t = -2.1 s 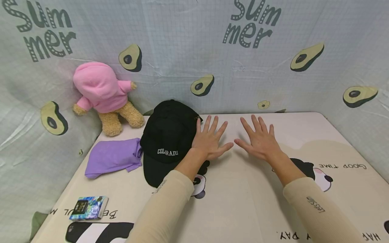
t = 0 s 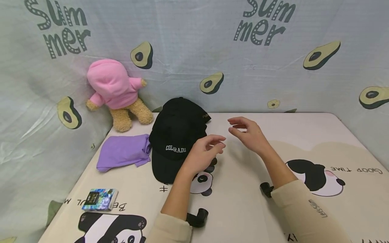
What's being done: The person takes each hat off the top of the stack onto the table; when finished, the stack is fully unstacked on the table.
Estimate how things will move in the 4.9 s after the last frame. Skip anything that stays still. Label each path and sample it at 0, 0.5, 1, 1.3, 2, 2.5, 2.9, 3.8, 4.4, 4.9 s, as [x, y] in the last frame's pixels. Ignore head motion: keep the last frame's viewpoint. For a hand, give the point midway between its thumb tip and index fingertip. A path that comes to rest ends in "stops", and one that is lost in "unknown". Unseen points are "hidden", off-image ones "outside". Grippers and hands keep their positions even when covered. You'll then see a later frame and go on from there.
black COLORADO baseball cap: [177, 140] [177, 140] [177, 140] [177, 140] [178, 140] [179, 140] [179, 138] [196, 130] [211, 125] [223, 124]
left hand: [220, 142] [176, 138] [153, 155] [148, 159] [155, 162] [154, 162] [154, 160] [170, 147] [183, 142] [197, 141]
right hand: [226, 125] [214, 126] [201, 125] [199, 126] [197, 127] [200, 125] [202, 122] [220, 110] [235, 105] [248, 103]

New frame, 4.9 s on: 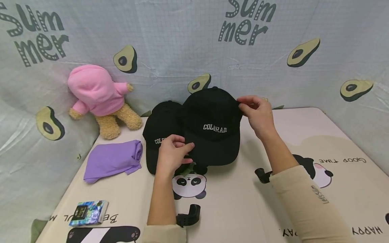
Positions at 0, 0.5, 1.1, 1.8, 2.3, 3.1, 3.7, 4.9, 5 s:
black COLORADO baseball cap: [212, 125] [228, 126] [243, 130] [255, 133] [259, 135] [258, 134] [263, 134] [286, 128] [287, 127]
left hand: [187, 143] [204, 143] [221, 147] [233, 150] [237, 150] [237, 149] [234, 148] [214, 147] [210, 149]
right hand: [236, 103] [251, 104] [266, 109] [277, 114] [282, 115] [251, 122] [263, 121] [289, 114] [292, 114]

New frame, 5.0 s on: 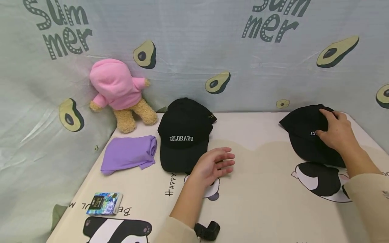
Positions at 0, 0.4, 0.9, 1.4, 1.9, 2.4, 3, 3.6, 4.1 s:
black COLORADO baseball cap: [312, 134] [316, 133] [325, 130] [326, 128] [333, 127] stops
left hand: [226, 151] [215, 151] [192, 147] [166, 142] [161, 146] [162, 151] stops
right hand: [319, 119] [324, 118] [334, 116] [320, 107] [293, 105] [261, 111] [228, 117] [208, 119] [201, 119]

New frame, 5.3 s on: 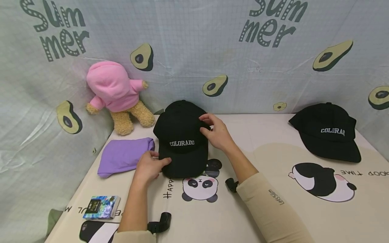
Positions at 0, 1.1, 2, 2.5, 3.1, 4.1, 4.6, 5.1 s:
black COLORADO baseball cap: [182, 140] [185, 133] [208, 125] [217, 124] [232, 126] [259, 134] [267, 132] [271, 130]
left hand: [162, 158] [162, 147] [184, 140] [193, 139] [210, 142] [237, 149] [244, 147] [252, 148]
right hand: [198, 123] [205, 115] [231, 106] [241, 104] [256, 107] [281, 113] [286, 111] [290, 110]

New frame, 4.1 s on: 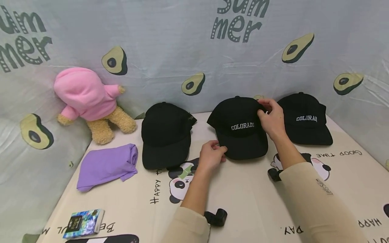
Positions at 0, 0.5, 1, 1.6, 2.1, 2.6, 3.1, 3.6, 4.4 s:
black COLORADO baseball cap: [239, 127] [246, 124] [250, 123] [255, 122] [260, 121] [263, 119] stops
left hand: [220, 144] [227, 141] [234, 141] [240, 137] [244, 132] [250, 131] [244, 131] [229, 131] [210, 132]
right hand: [257, 105] [261, 103] [265, 102] [270, 102] [272, 102] [272, 102] [269, 99] [255, 98] [234, 102]

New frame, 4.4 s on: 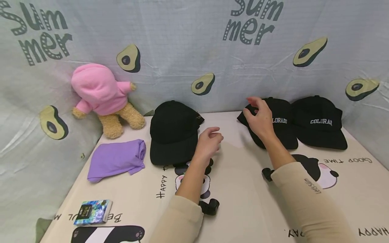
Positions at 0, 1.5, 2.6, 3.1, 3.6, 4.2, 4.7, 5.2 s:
plain black baseball cap: [174, 132] [174, 132] [174, 131] [174, 130] [176, 124] [185, 119] [197, 116] [209, 115]
left hand: [218, 132] [165, 141] [152, 154] [154, 153] [156, 145] [165, 140] [176, 137] [189, 135]
right hand: [243, 104] [196, 114] [188, 115] [189, 111] [193, 105] [205, 100] [218, 98] [232, 98]

